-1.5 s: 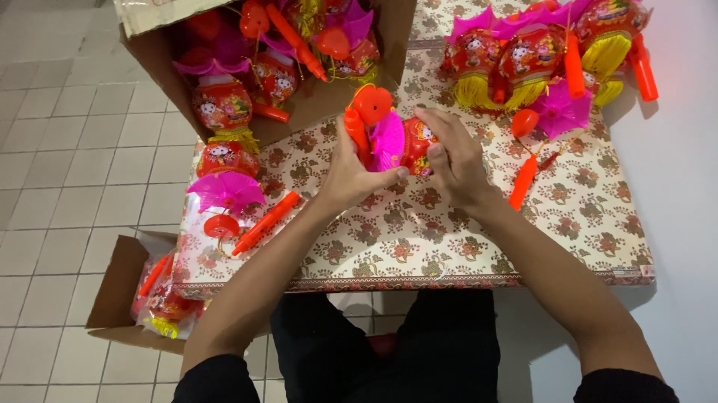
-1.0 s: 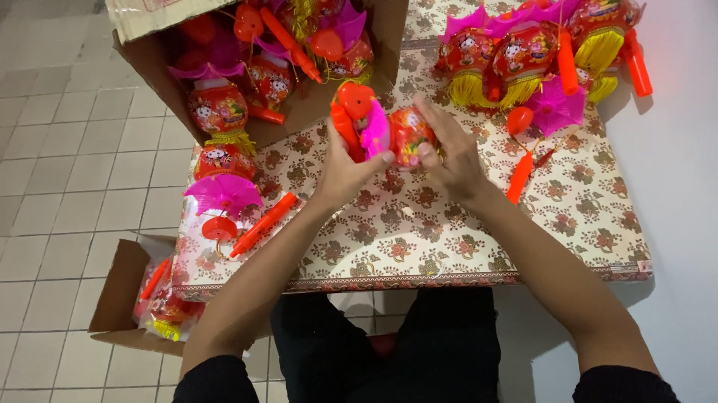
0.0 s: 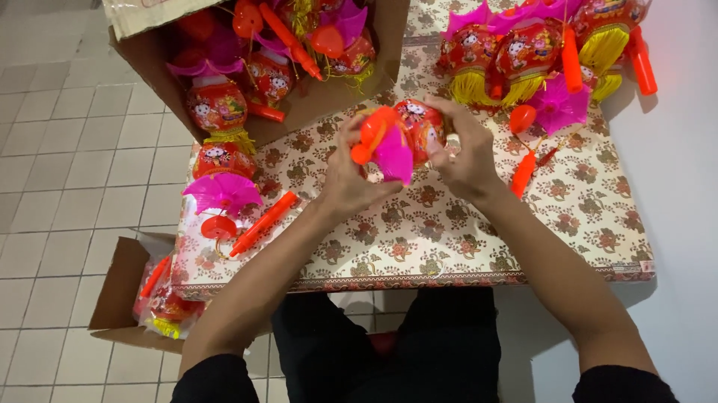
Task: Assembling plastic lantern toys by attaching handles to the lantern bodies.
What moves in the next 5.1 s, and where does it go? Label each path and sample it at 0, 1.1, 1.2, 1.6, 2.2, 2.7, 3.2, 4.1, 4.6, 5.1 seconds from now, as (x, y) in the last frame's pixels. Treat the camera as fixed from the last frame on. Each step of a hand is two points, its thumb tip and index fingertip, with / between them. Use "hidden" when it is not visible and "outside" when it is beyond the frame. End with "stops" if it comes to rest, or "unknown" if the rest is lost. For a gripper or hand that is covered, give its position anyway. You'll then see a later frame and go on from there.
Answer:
red toy lantern with pink canopy and orange handle: (404, 138) (419, 154) (420, 156) (420, 150) (456, 107) (407, 139) (405, 141) (417, 150) (411, 147) (413, 140)
left hand: (407, 182)/(370, 131) (411, 180)/(407, 177) (412, 178)/(411, 182) (408, 173)/(402, 170) (385, 179)/(342, 119) (384, 176)/(344, 125) (410, 177)/(356, 126) (410, 183)/(396, 167) (409, 179)/(385, 165) (416, 176)/(407, 187)
right hand: (436, 140)/(427, 105) (422, 167)/(442, 113) (423, 168)/(441, 114) (436, 145)/(443, 114) (458, 126)/(498, 98) (410, 169)/(451, 149) (414, 156)/(438, 118) (429, 142)/(445, 123) (451, 132)/(436, 109) (423, 148)/(441, 97)

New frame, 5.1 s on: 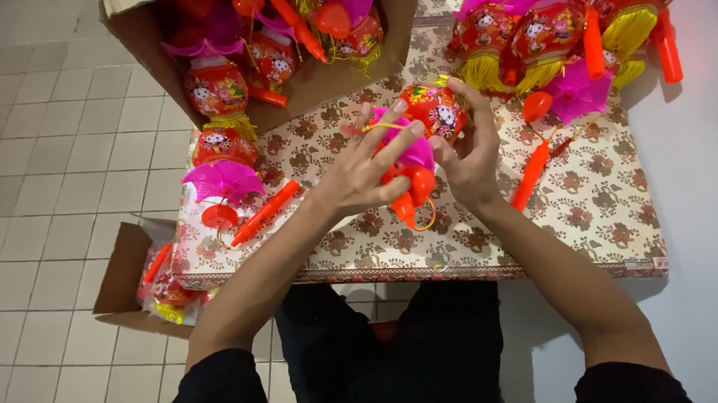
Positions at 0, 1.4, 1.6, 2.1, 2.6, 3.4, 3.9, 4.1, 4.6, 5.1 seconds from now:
red toy lantern with pink canopy and orange handle: (422, 130) (396, 126) (393, 126) (386, 120) (387, 123) (371, 119) (369, 122) (364, 119) (361, 118) (359, 118)
left hand: (424, 168)/(415, 180) (384, 132)/(308, 88) (366, 112)/(323, 92) (356, 102)/(352, 104) (349, 90)/(384, 120) (332, 87)/(359, 106) (331, 92)/(332, 108) (327, 93)/(328, 109) (333, 84)/(330, 101) (328, 88)/(326, 104)
right hand: (432, 138)/(453, 83) (435, 150)/(434, 92) (430, 149)/(440, 89) (411, 147)/(431, 83) (414, 152)/(431, 91) (458, 102)/(454, 92) (451, 102)/(450, 98) (456, 100)/(458, 90) (410, 150)/(417, 143) (405, 151)/(419, 120)

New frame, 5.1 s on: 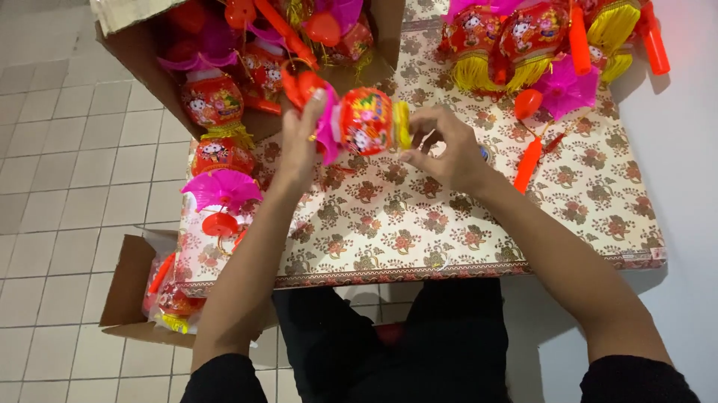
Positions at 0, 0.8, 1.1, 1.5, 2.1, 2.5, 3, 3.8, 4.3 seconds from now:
red toy lantern with pink canopy and orange handle: (352, 121) (346, 123) (342, 120) (354, 124) (365, 129) (354, 120) (393, 143) (424, 84) (421, 86)
left hand: (320, 93)/(320, 108) (322, 102)/(310, 103) (317, 100)/(306, 97) (330, 110)/(314, 85) (340, 133)/(321, 77) (324, 127)/(301, 71) (385, 180)/(339, 106) (334, 105)/(331, 72) (306, 94)/(321, 79)
right hand: (400, 151)/(411, 120) (404, 174)/(415, 184) (413, 150)/(422, 160) (414, 149)/(426, 160) (427, 135)/(434, 149) (426, 123)/(428, 129) (417, 160)/(406, 106) (420, 117)/(458, 73) (419, 119)/(454, 74)

